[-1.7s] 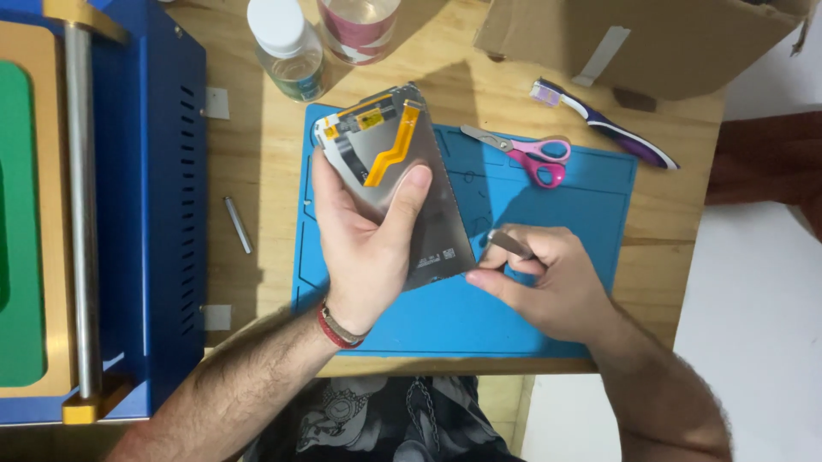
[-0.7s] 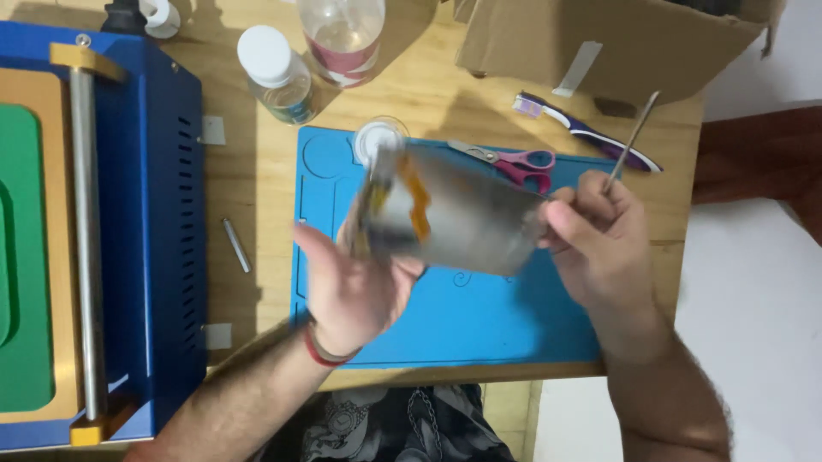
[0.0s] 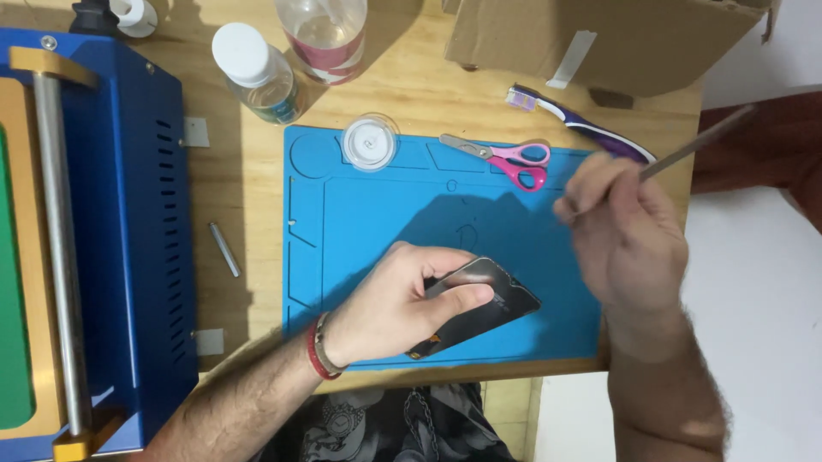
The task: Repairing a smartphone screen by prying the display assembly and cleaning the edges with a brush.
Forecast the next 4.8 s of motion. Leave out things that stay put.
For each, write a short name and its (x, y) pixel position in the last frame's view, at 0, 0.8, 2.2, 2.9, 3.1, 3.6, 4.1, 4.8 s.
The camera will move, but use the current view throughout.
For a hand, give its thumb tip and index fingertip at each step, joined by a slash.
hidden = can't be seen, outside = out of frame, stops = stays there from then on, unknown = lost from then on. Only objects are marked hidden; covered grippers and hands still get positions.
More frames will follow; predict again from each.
smartphone display panel: (473, 311) (455, 329) (451, 316) (456, 311) stops
long metal tweezers: (674, 157) (593, 210) (578, 209) (584, 212) (590, 214) (581, 208) stops
left hand: (492, 290)/(485, 304) (487, 299)/(435, 311) (480, 290)/(446, 310) (482, 285)/(434, 300) (483, 284)/(457, 306) (483, 285)/(443, 307) (482, 283)/(435, 301) (477, 281)/(431, 298)
right hand: (626, 175)/(591, 212) (529, 243)/(540, 239) (511, 243)/(521, 241) (516, 242)/(528, 241) stops

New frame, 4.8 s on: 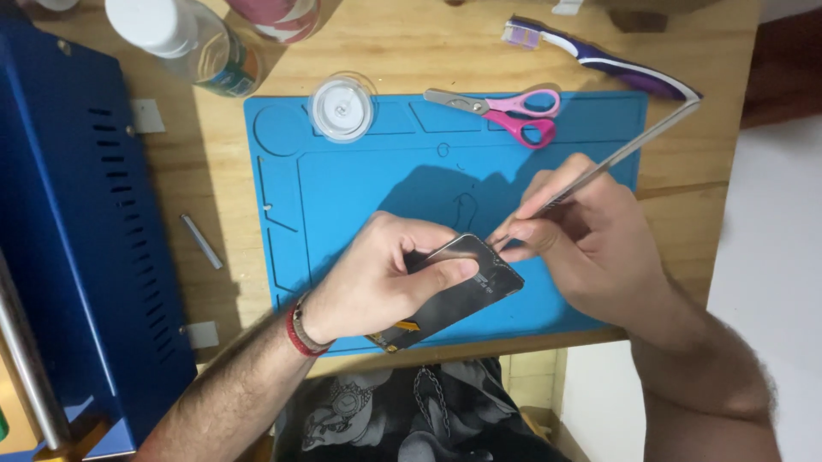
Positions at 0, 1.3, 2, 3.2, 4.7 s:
smartphone display panel: (451, 294) (441, 296) (441, 293) (429, 279) (441, 287)
long metal tweezers: (596, 172) (600, 171) (587, 171) (592, 168) (640, 114)
left hand: (476, 263)/(423, 285) (475, 262)/(416, 285) (470, 258)/(411, 281) (449, 237)/(456, 250) (439, 226)/(394, 268)
right hand: (515, 219)/(535, 213) (516, 217)/(534, 216) (514, 222)/(526, 222) (526, 230)/(539, 231) (544, 165)/(628, 130)

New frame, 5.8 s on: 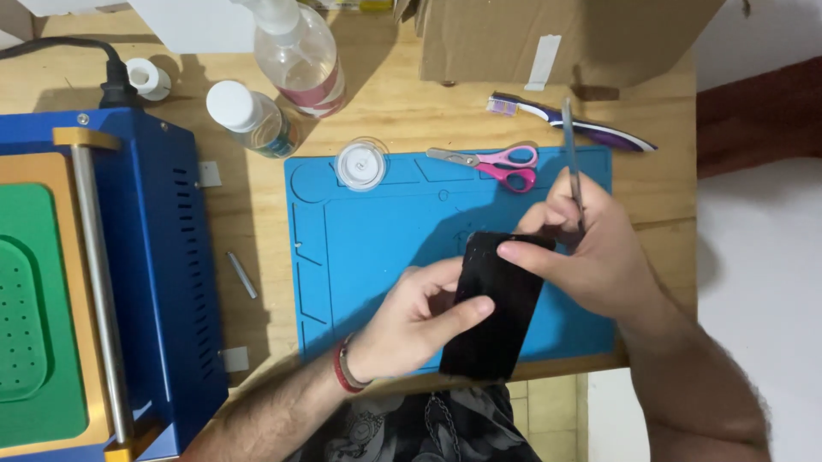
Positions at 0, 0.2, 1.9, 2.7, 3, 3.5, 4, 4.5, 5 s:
smartphone display panel: (496, 305) (499, 311) (486, 329) (426, 234) (415, 196) (369, 205) (376, 213) (408, 218) (408, 218)
long metal tweezers: (573, 167) (619, 154) (570, 279) (551, 179) (507, 255) (591, 182) (574, 206) (576, 216) (589, 218)
left hand: (488, 303)/(502, 282) (490, 305)/(476, 315) (492, 319)/(480, 331) (426, 317)/(428, 273) (475, 296)/(462, 249) (462, 264)/(456, 270) (466, 269)/(461, 263) (474, 278)/(474, 266) (474, 280)/(473, 272)
right hand: (505, 247)/(570, 225) (624, 165)/(588, 212) (504, 265)/(503, 255) (517, 227)/(531, 239) (468, 288)/(483, 282) (598, 178)/(537, 240) (588, 210)/(528, 261) (513, 241)/(526, 231) (520, 241)/(535, 232)

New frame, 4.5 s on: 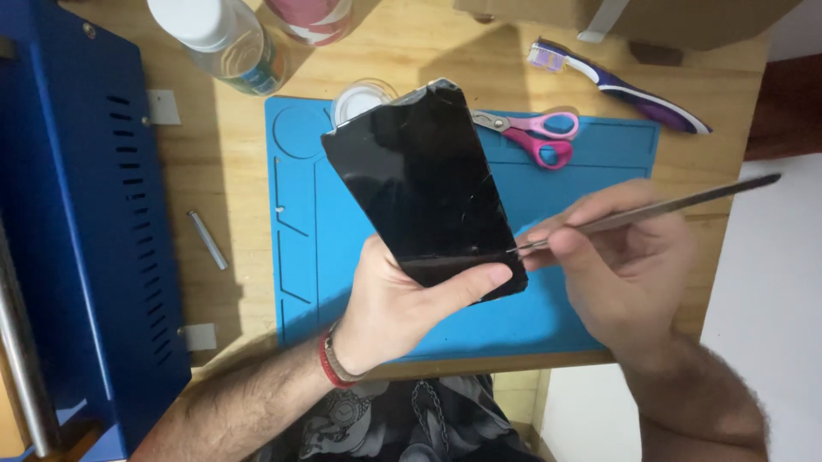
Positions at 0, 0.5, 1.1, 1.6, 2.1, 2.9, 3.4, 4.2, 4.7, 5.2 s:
smartphone display panel: (426, 193) (427, 192) (427, 193) (436, 196) (437, 194) (436, 189) (412, 190) (411, 188) (373, 185) (374, 190)
long metal tweezers: (642, 213) (662, 218) (656, 215) (645, 207) (642, 201) (632, 192) (635, 203) (606, 207) (642, 219) (648, 223)
left hand: (503, 275)/(503, 259) (504, 277)/(501, 267) (502, 278)/(495, 277) (498, 275)/(492, 278) (497, 273)/(490, 272) (496, 272)/(489, 274) (494, 260)/(491, 252) (492, 250)/(491, 237) (476, 238)/(468, 230) (487, 251)/(472, 236)
right hand: (556, 235)/(571, 223) (564, 235)/(585, 226) (565, 238)/(583, 228) (546, 237)/(565, 231) (541, 235)/(559, 229) (543, 228)/(566, 222) (547, 225)/(570, 216) (539, 217)/(558, 218) (562, 228)/(578, 224) (562, 231)/(581, 227)

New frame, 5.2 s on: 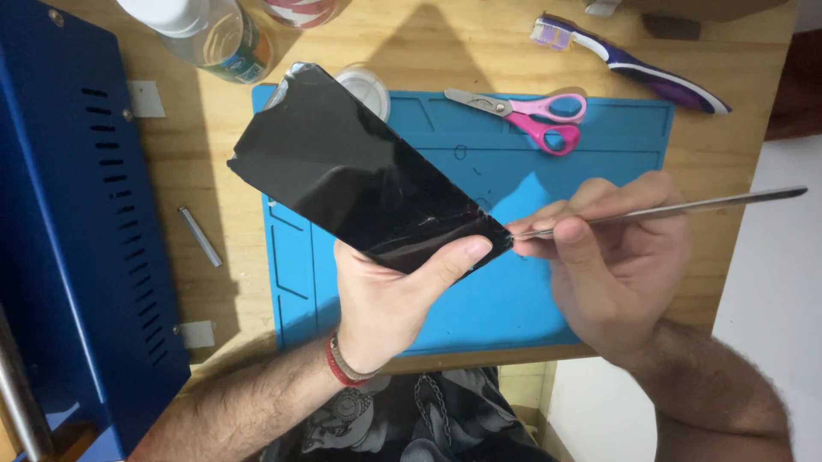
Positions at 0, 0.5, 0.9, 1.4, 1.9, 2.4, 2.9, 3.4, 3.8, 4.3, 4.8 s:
smartphone display panel: (366, 182) (364, 180) (371, 177) (360, 180) (367, 177) (367, 175) (395, 178) (402, 186) (402, 186) (443, 215) (502, 240)
long metal tweezers: (659, 213) (669, 218) (669, 220) (672, 226) (669, 228) (667, 230) (671, 249) (674, 293) (678, 306) (764, 195) (601, 196)
left hand: (487, 244)/(471, 229) (484, 242)/(468, 230) (484, 241)/(478, 225) (488, 247)/(475, 231) (489, 246)/(479, 232) (486, 241)/(476, 228) (488, 253)/(481, 236) (490, 274)/(484, 260) (489, 274)/(478, 253) (525, 284)/(523, 277) (530, 306)/(481, 316)
right hand: (566, 222)/(586, 218) (561, 227)/(591, 223) (568, 231)/(595, 225) (567, 230)/(599, 224) (573, 235)/(599, 226) (570, 231)/(598, 223) (580, 248)/(612, 241) (582, 285)/(616, 274) (585, 295)/(625, 282) (694, 179)/(697, 175) (528, 264)/(567, 223)

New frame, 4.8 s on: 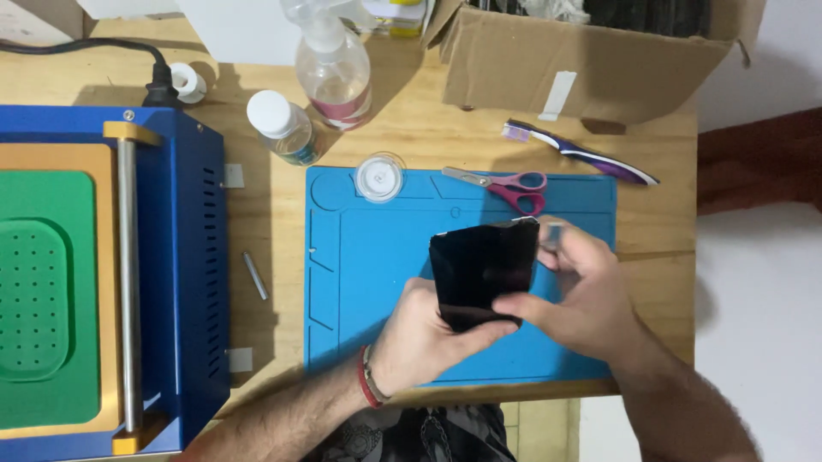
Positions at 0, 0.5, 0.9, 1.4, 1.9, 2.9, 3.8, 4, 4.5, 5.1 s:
smartphone display panel: (484, 273) (417, 277) (501, 338) (508, 353) (512, 336) (489, 342) (494, 336) (493, 336) (464, 339) (492, 294)
long metal tweezers: (552, 237) (531, 236) (630, 247) (604, 298) (606, 320) (595, 317) (580, 302) (583, 299) (643, 253) (512, 363)
left hand: (509, 327)/(471, 336) (470, 307)/(484, 251) (461, 280)/(499, 266) (510, 345)/(464, 356) (504, 338)/(533, 343) (489, 306)/(533, 347) (492, 307)/(526, 345) (492, 306)/(531, 342) (481, 309)/(511, 249) (488, 340)/(484, 236)
right hand: (504, 290)/(532, 259) (496, 277)/(500, 258) (555, 287)/(583, 293) (525, 322)/(548, 318) (522, 330)/(533, 319) (519, 307)/(522, 300) (518, 301)/(528, 298) (517, 301)/(528, 297) (653, 247)/(606, 228) (529, 400)/(525, 368)

